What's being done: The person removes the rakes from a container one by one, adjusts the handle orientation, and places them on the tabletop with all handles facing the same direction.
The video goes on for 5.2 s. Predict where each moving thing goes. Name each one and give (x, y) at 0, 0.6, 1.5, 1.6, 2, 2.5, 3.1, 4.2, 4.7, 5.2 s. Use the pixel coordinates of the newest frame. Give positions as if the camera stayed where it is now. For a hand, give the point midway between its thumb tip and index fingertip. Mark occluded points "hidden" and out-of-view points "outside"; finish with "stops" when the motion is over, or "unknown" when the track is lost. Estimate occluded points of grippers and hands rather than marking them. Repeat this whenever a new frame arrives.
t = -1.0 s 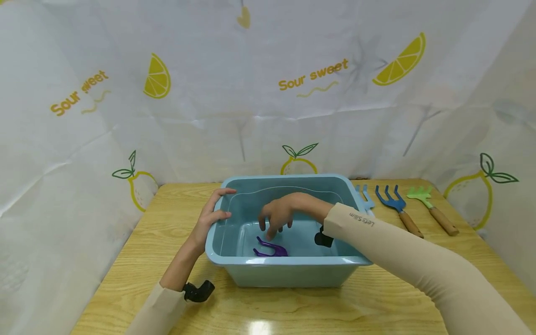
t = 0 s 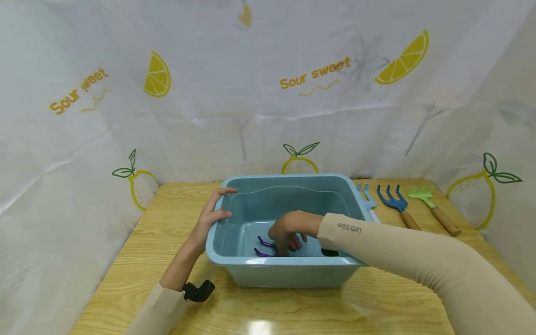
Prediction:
purple rake with pink handle: (283, 254) (284, 254) (287, 252) (286, 252) (285, 251) (287, 251) (285, 247) (283, 224) (285, 221) (285, 216)
right hand: (292, 257) (299, 258) (301, 257) (300, 256) (301, 257) (304, 258) (299, 257) (293, 233) (296, 231) (295, 226)

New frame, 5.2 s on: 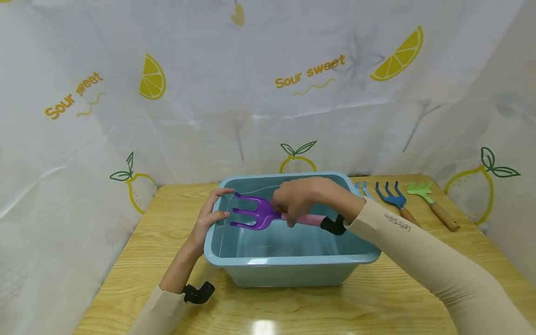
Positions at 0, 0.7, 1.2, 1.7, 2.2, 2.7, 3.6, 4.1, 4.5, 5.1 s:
purple rake with pink handle: (282, 216) (287, 205) (298, 200) (306, 188) (323, 180) (337, 172) (372, 175) (387, 193) (390, 204) (392, 209)
right hand: (293, 225) (297, 214) (308, 210) (317, 199) (332, 191) (344, 184) (377, 186) (392, 201) (394, 211) (395, 207)

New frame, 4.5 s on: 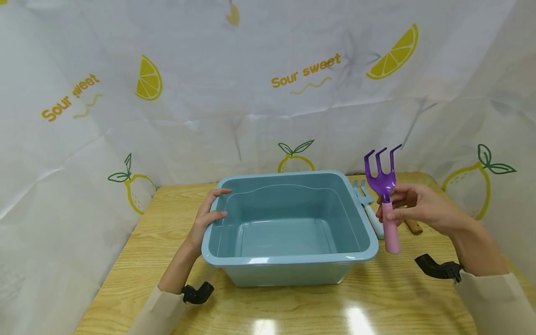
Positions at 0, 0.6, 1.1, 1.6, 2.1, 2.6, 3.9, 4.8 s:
purple rake with pink handle: (386, 202) (388, 208) (392, 211) (394, 212) (392, 218) (391, 218) (399, 267) (406, 281)
right hand: (391, 209) (392, 205) (396, 213) (399, 207) (397, 212) (393, 208) (398, 252) (409, 262)

